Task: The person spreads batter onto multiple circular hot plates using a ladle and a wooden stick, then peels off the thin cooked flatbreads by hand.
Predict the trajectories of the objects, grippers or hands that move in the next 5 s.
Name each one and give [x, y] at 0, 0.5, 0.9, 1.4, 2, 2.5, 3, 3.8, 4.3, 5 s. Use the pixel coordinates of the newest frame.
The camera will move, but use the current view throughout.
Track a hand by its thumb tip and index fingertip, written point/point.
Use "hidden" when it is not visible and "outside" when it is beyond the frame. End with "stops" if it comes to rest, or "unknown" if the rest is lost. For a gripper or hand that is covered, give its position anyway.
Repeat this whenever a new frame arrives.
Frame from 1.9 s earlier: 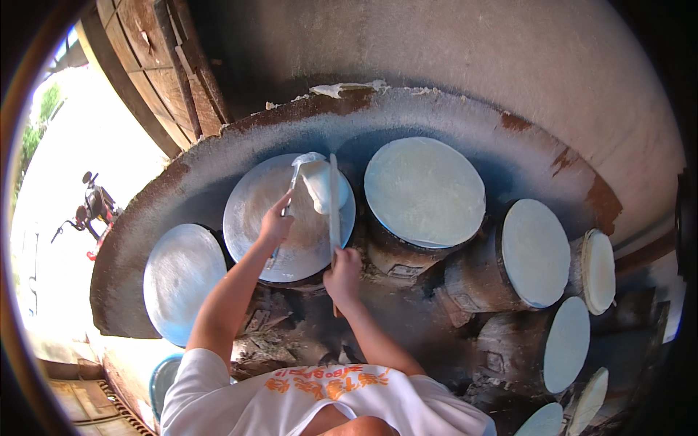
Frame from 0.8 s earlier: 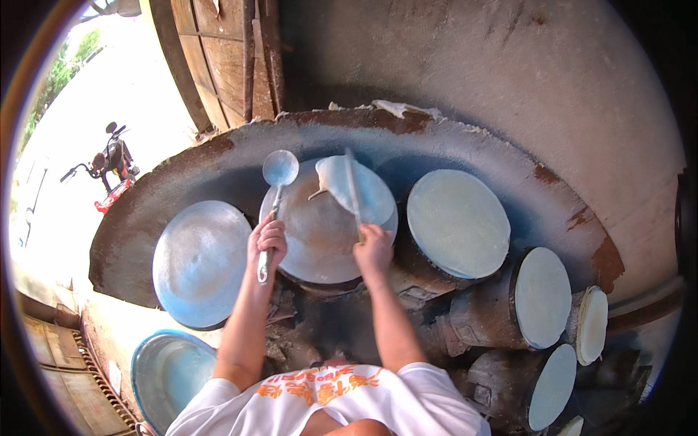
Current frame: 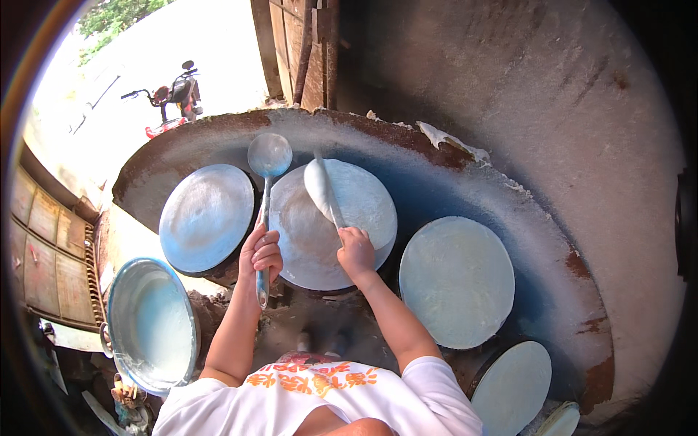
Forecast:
metal ladle: [266, 205] [233, 202] [232, 206] [221, 234] [247, 272] [222, 248] [162, 267] [218, 262] [290, 253] [308, 266]
flat wooden spreading stick: [334, 211] [321, 209] [311, 203] [317, 229] [324, 243] [338, 260] [293, 279] [300, 291] [382, 287] [332, 295]
left hand: [260, 225]/[262, 220] [253, 230]/[232, 207] [252, 235]/[230, 209] [235, 270]/[218, 242] [251, 313]/[246, 281] [225, 292]/[219, 256] [159, 283]/[156, 302] [214, 309]/[217, 267] [282, 288]/[288, 253] [320, 269]/[315, 269]
right hand: [346, 246]/[340, 232] [345, 238]/[338, 228] [345, 227]/[338, 220] [367, 247]/[356, 241] [381, 266]/[367, 257] [335, 321]/[340, 306] [282, 297]/[290, 291] [312, 332]/[314, 318] [370, 326]/[380, 315] [325, 317]/[329, 309]

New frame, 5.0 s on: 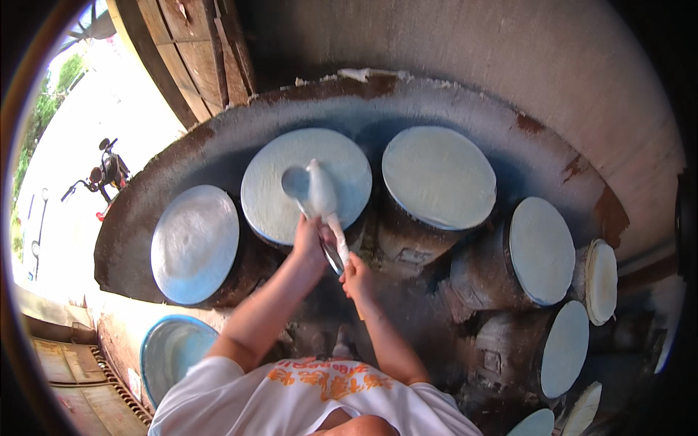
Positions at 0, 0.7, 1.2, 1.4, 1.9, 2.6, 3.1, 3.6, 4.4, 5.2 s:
metal ladle: [309, 218] [183, 215] [201, 231] [194, 228] [181, 229] [161, 264] [147, 269] [142, 273] [134, 293] [141, 304]
flat wooden spreading stick: [341, 242] [298, 214] [247, 242] [234, 234] [218, 225] [201, 222] [183, 231] [180, 232] [177, 219] [184, 258]
left hand: [320, 215]/[317, 217] [179, 214]/[177, 233] [201, 230]/[198, 246] [195, 226]/[193, 237] [187, 234]/[181, 220] [168, 266]/[158, 257] [157, 271]/[147, 266] [153, 273]/[141, 268] [147, 291]/[135, 292] [153, 305]/[142, 305]
right hand: [347, 264]/[345, 257] [321, 236]/[321, 223] [260, 271]/[253, 256] [250, 260]/[244, 246] [243, 253]/[235, 242] [224, 239]/[215, 231] [203, 242]/[201, 243] [206, 235]/[202, 235] [197, 217]/[190, 220] [216, 239]/[202, 244]

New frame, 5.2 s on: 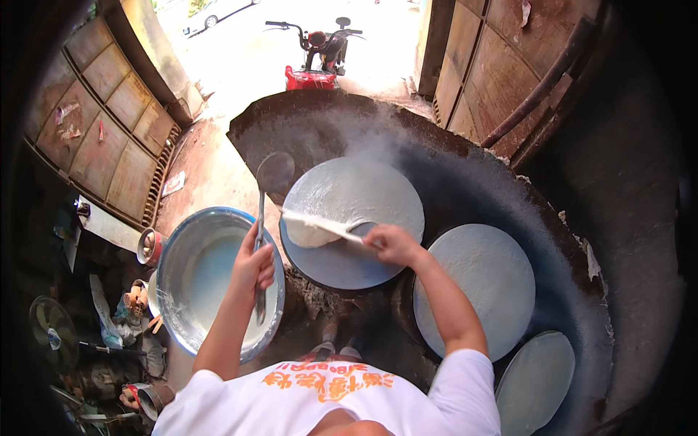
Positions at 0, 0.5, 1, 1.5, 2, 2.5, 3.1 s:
metal ladle: [261, 227] [282, 272] [211, 245] [209, 259] [256, 263] [326, 259] [325, 243]
flat wooden spreading stick: [339, 230] [353, 250] [285, 243] [332, 277] [384, 276] [391, 266] [383, 275]
left hand: [272, 248]/[260, 223] [288, 295]/[279, 271] [219, 280]/[215, 243] [213, 296]/[212, 259] [259, 302]/[259, 262] [328, 295]/[324, 254] [329, 238]/[322, 243]
right hand: [381, 253]/[367, 241] [386, 292]/[377, 282] [281, 260]/[286, 255] [318, 294]/[322, 288] [377, 302]/[381, 292] [390, 295]/[397, 283] [385, 313]/[392, 299]

